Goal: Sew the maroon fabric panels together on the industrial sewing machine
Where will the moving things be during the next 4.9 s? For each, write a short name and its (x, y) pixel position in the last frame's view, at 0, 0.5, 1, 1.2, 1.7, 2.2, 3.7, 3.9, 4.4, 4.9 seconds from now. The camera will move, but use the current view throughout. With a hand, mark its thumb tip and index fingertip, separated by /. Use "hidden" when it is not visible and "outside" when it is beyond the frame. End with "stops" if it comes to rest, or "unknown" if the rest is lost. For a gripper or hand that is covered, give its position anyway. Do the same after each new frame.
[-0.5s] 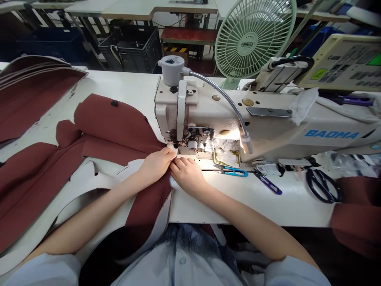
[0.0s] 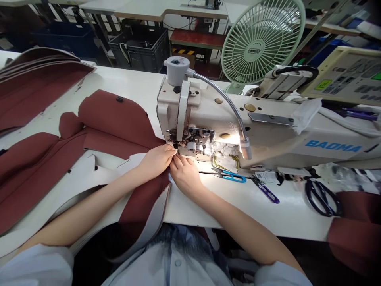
maroon fabric seat cover assembly: (94, 141) (95, 141) (97, 141) (97, 141) (97, 142) (98, 136) (103, 132) (103, 132) (105, 129) (108, 128)
left hand: (171, 155)/(175, 157) (171, 154)/(172, 157) (169, 157)/(168, 162) (171, 155)/(171, 158) (150, 166)/(166, 160) (149, 162)/(159, 167) (173, 156)/(177, 155) (174, 154)/(175, 157) (173, 152)/(174, 155) (161, 151)/(172, 155)
right hand: (172, 167)/(169, 162) (172, 167)/(169, 163) (174, 174)/(173, 177) (176, 169)/(175, 171) (180, 182)/(174, 175) (178, 184)/(177, 179) (181, 175)/(179, 169) (180, 176)/(180, 167) (170, 170)/(175, 165) (174, 164)/(171, 159)

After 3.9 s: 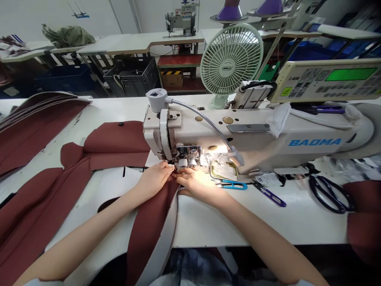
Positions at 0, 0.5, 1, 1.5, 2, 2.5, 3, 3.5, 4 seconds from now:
maroon fabric seat cover assembly: (98, 161) (100, 158) (103, 156) (105, 155) (107, 152) (111, 147) stops
left hand: (170, 171)/(172, 173) (169, 169)/(171, 172) (156, 170)/(168, 172) (165, 170)/(170, 171) (167, 169)/(170, 170) (168, 169)/(169, 171) (169, 169)/(167, 175) (170, 170)/(166, 176) (163, 181)/(168, 178)
right hand: (179, 193)/(178, 183) (168, 188)/(173, 181) (171, 181)/(169, 176) (169, 179)/(168, 174) (161, 182)/(161, 174) (159, 181)/(160, 174) (166, 183)/(165, 179) (166, 185)/(165, 184) (141, 212)/(139, 212)

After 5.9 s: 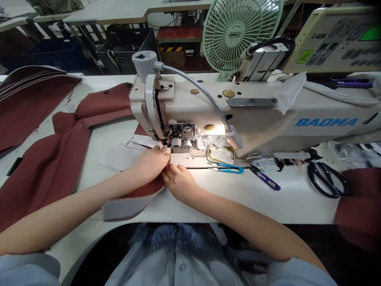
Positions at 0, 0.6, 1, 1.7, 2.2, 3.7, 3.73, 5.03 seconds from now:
maroon fabric seat cover assembly: (85, 122) (83, 121) (82, 120) (80, 120) (79, 119) (77, 118) (77, 119) (49, 109)
left hand: (161, 160)/(163, 161) (161, 159)/(163, 159) (159, 164)/(161, 166) (159, 162)/(160, 162) (161, 158)/(163, 157) (163, 155)/(166, 158) (163, 154)/(167, 157) (166, 143)/(166, 146)
right hand: (167, 177)/(164, 171) (164, 178)/(160, 168) (166, 176)/(161, 168) (168, 182)/(163, 174) (168, 176)/(164, 173) (170, 165)/(166, 162) (171, 164)/(167, 162) (171, 156)/(167, 150)

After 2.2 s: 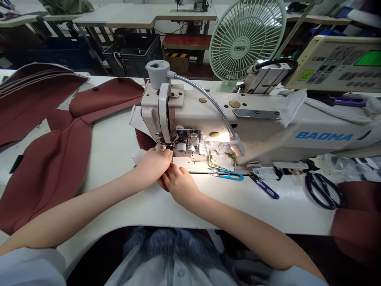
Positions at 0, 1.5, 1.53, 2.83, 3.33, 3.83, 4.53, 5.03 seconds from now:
maroon fabric seat cover assembly: (85, 119) (84, 118) (83, 118) (55, 107) (50, 102) (82, 142) (104, 178) (72, 173)
left hand: (163, 161)/(165, 160) (165, 158)/(168, 161) (165, 157)/(168, 160) (168, 147)/(168, 150) (33, 137)/(58, 128) (105, 136)/(105, 142) (135, 121)/(143, 123) (128, 144)/(124, 122)
right hand: (169, 179)/(165, 176) (171, 168)/(167, 166) (172, 168)/(168, 165) (173, 159)/(169, 153) unknown

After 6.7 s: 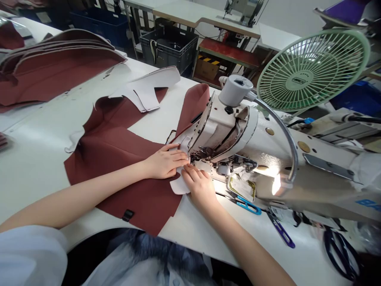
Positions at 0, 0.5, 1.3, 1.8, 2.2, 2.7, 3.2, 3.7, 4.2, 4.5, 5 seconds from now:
maroon fabric seat cover assembly: (128, 155) (133, 152) (132, 153) (133, 157) (134, 156) (135, 149) (139, 144) (143, 141) (143, 141) (144, 138) (146, 136)
left hand: (175, 167)/(189, 164) (182, 165)/(192, 164) (181, 165)/(191, 166) (183, 187)/(195, 169) (184, 181)/(194, 173) (185, 172)/(193, 168) (187, 169)/(192, 168) (187, 167)/(192, 168) (188, 168)/(193, 169) (188, 165)/(192, 166) (187, 160)/(191, 163)
right hand: (187, 179)/(182, 171) (191, 180)/(185, 171) (190, 180)/(183, 172) (194, 180)/(193, 177) (187, 187)/(184, 186) (187, 184)/(185, 179) (186, 183)/(183, 174) (186, 182)/(182, 174) (184, 186)/(180, 178) (182, 189)/(180, 182) (184, 184)/(180, 177)

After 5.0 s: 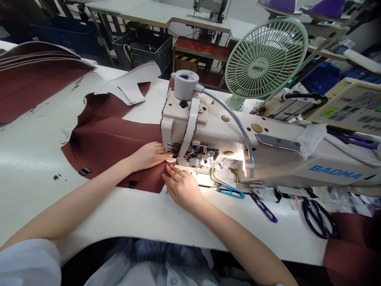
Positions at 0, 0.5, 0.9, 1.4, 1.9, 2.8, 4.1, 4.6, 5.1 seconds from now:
maroon fabric seat cover assembly: (120, 141) (121, 140) (121, 141) (122, 140) (122, 139) (121, 141) (126, 138) (121, 129) (104, 180)
left hand: (167, 157)/(172, 160) (172, 160)/(171, 162) (168, 158)/(170, 161) (171, 159)/(171, 161) (167, 155)/(169, 158) (168, 161)/(168, 165) (168, 161)/(167, 164) (162, 154)/(168, 156) (77, 221)/(90, 189)
right hand: (167, 182)/(163, 175) (167, 178)/(163, 170) (165, 182)/(164, 170) (164, 181)/(164, 168) (163, 183)/(163, 169) (156, 189)/(160, 171) (156, 184)/(159, 168) (160, 178)/(159, 165) (163, 177)/(161, 177)

